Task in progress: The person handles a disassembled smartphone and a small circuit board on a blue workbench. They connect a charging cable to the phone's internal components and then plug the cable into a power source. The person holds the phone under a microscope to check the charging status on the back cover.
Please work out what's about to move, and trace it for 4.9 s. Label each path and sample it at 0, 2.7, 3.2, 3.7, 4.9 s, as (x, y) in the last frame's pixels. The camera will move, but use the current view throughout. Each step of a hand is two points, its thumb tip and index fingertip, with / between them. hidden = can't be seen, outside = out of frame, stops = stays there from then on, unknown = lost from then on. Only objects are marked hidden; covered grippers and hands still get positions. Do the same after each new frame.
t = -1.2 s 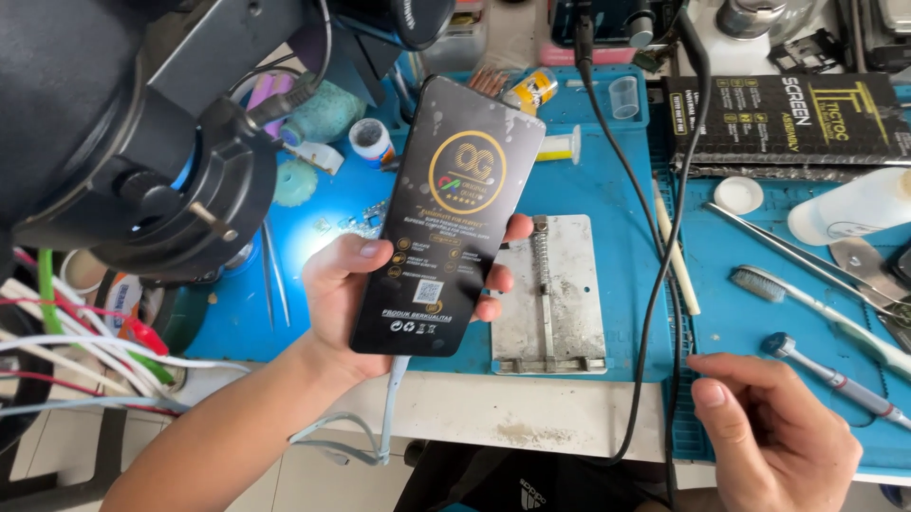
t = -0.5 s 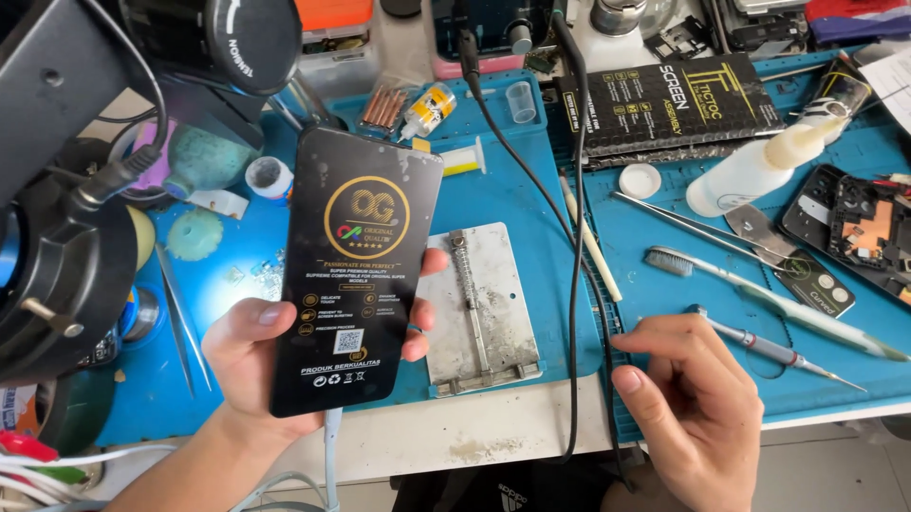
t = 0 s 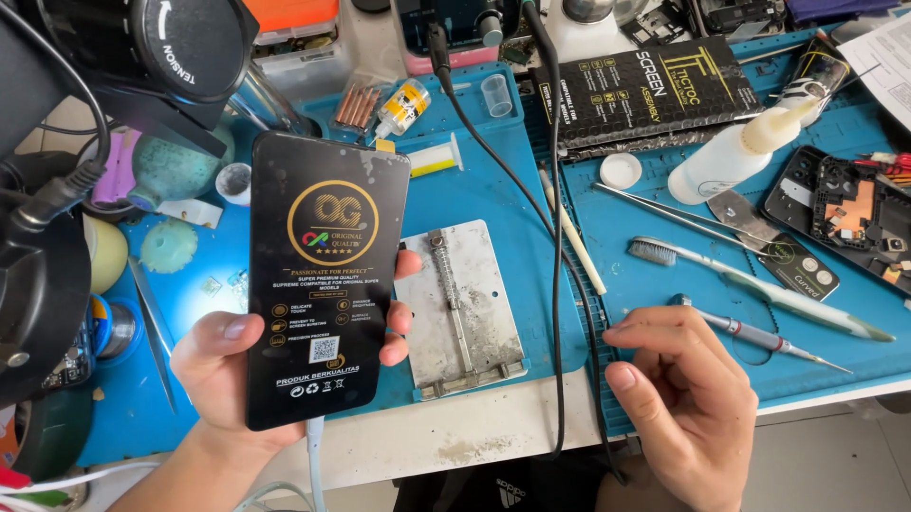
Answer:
black smartphone with gold-printed screen film: (325, 279) hidden hidden (328, 284) (318, 307)

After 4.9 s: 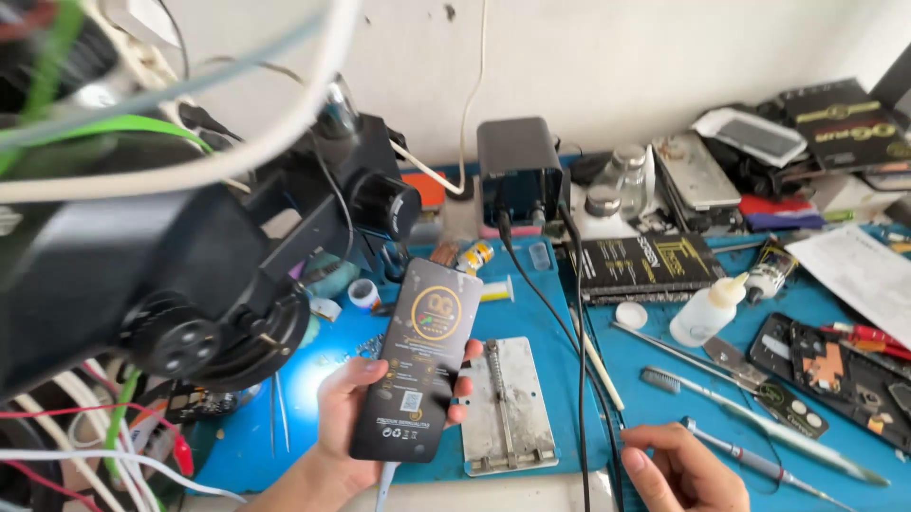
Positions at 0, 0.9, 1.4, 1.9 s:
right hand: (624, 448)/(618, 450) (622, 425)/(616, 423) (618, 421)/(612, 425) (625, 430)/(620, 430)

